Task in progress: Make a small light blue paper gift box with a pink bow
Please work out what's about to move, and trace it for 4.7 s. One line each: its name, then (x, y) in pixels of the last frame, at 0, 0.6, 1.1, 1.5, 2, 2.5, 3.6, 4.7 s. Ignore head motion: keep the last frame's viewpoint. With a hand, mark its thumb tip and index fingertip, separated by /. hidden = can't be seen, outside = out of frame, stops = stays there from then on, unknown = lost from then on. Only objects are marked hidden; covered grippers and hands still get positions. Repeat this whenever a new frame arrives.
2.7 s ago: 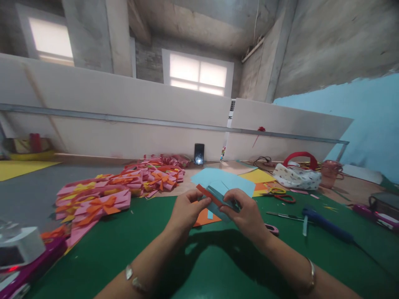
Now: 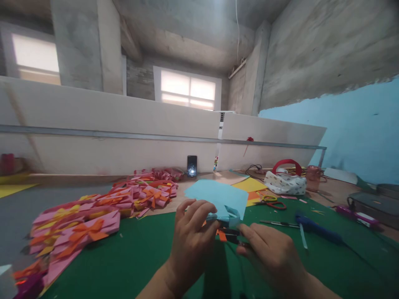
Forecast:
pink-handled thread snips: (236, 238) (235, 240) (235, 239) (235, 239) (236, 239) (265, 233) hidden hidden
dark blue hot glue gun: (315, 228) (315, 228) (315, 228) (315, 228) (315, 228) (315, 228) (278, 244) (271, 242)
right hand: (241, 247)/(238, 231) (238, 250)/(237, 235) (236, 250)/(235, 235) (237, 248)/(235, 235) (237, 249)/(236, 240) (267, 231)/(264, 215) (287, 272)/(274, 266) (283, 269)/(268, 262)

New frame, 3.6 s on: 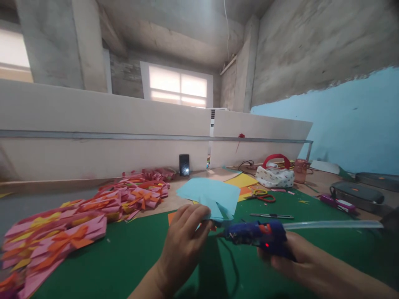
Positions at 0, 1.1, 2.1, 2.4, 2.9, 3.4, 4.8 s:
dark blue hot glue gun: (261, 235) (254, 234) (277, 224) stops
left hand: (209, 221)/(212, 226) (208, 222)/(213, 229) (208, 221)/(213, 228) (208, 223)/(213, 227) (209, 223)/(213, 229) (210, 225)/(214, 236) (210, 226)/(215, 228)
right hand: (270, 260)/(259, 256) (266, 258)/(253, 253) (220, 223)/(216, 227) (221, 221)/(218, 227) (225, 230)/(221, 231) (224, 228)/(232, 232) (224, 224)/(220, 233)

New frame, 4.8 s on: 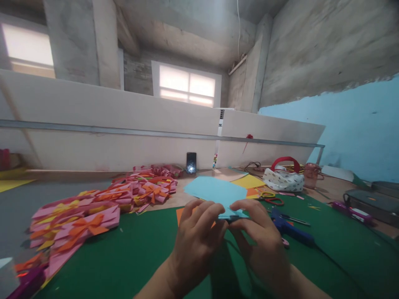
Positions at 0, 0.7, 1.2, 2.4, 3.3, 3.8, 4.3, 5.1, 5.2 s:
light blue paper gift box with orange band: (229, 215) (221, 215) (206, 197) (208, 194) (213, 193) (195, 204) (142, 197) (141, 203) (144, 202)
left hand: (222, 224)/(228, 226) (222, 224)/(226, 227) (194, 198)/(191, 202) (183, 194)/(181, 200) (179, 197)/(177, 205) (192, 207)/(185, 199) (141, 197)/(131, 191) (133, 199)/(129, 191) (133, 199)/(126, 190)
right hand: (236, 223)/(232, 231) (231, 223)/(226, 232) (214, 206)/(211, 183) (219, 193)/(220, 187) (223, 191)/(223, 186) (218, 196)/(220, 194) (242, 177)/(249, 187) (214, 216)/(218, 219) (213, 214)/(220, 220)

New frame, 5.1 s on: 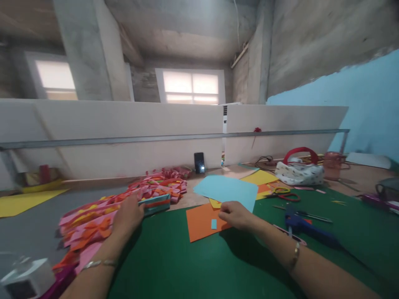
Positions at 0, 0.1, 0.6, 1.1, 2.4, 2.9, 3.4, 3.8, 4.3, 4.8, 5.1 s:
folded pink paper piece: hidden hidden hidden hidden (82, 254) (82, 254) (76, 261) (112, 254) (199, 217) (208, 210) (209, 210)
pink paper gift box with orange bow: (94, 232) (94, 232) (94, 232) (94, 232) (89, 219) (88, 219) (102, 214) stops
left hand: (146, 202)/(142, 195) (146, 202)/(140, 194) (172, 205)/(166, 192) (149, 272)/(136, 250) unknown
right hand: (223, 216)/(228, 219) (222, 213)/(229, 219) (220, 211)/(225, 216) (218, 207)/(233, 215) (99, 228)/(92, 207) (89, 229)/(86, 221) (85, 266)/(85, 268) (139, 231)/(133, 231) (211, 219)/(211, 214) (213, 223)/(211, 218) (213, 219)/(210, 221)

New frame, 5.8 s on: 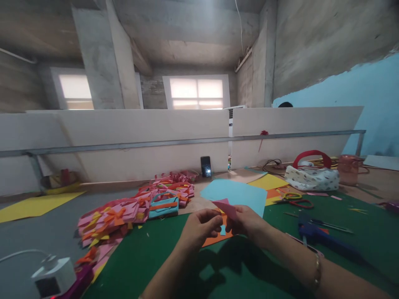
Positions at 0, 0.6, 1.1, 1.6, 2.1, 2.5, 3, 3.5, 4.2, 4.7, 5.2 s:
folded pink paper piece: (226, 208) (222, 210) (221, 215) (221, 211) (222, 211) (217, 216) (217, 212) (219, 210) (222, 222) (233, 232) (233, 227)
left hand: (224, 215)/(221, 217) (220, 210)/(219, 221) (216, 217)/(215, 226) (220, 218)/(219, 217) (216, 215)/(219, 214) (218, 213)/(215, 212) (202, 203)/(201, 209) (205, 199)/(213, 216) (223, 222)/(225, 224) (228, 235)/(233, 239) (232, 219)/(230, 234)
right hand: (224, 214)/(223, 219) (226, 211)/(227, 220) (225, 210)/(232, 220) (224, 217)/(231, 219) (229, 205)/(230, 218) (224, 210)/(229, 220) (226, 218)/(221, 214) (230, 213)/(220, 208) (224, 218)/(221, 220) (227, 214)/(227, 218) (227, 212)/(228, 218)

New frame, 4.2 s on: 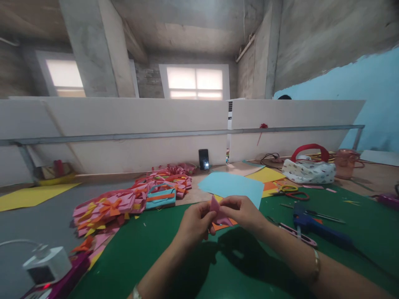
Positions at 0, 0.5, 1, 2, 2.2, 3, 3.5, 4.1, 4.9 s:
folded pink paper piece: (218, 213) (229, 222) (230, 218) (212, 207) (213, 205) (212, 205) (215, 197) (214, 208) (217, 213)
left hand: (219, 213)/(221, 215) (224, 225)/(229, 229) (228, 209)/(226, 225) (201, 194)/(199, 211) (213, 204)/(210, 207) (192, 211)/(194, 201) (200, 207)/(200, 196) (214, 209)/(214, 212) (217, 202)/(222, 211)
right hand: (220, 209)/(217, 211) (223, 205)/(223, 209) (223, 203)/(224, 209) (220, 212)/(222, 220) (218, 212)/(220, 218) (221, 211)/(220, 212) (223, 204)/(223, 205) (220, 204)/(218, 209) (219, 213)/(218, 218)

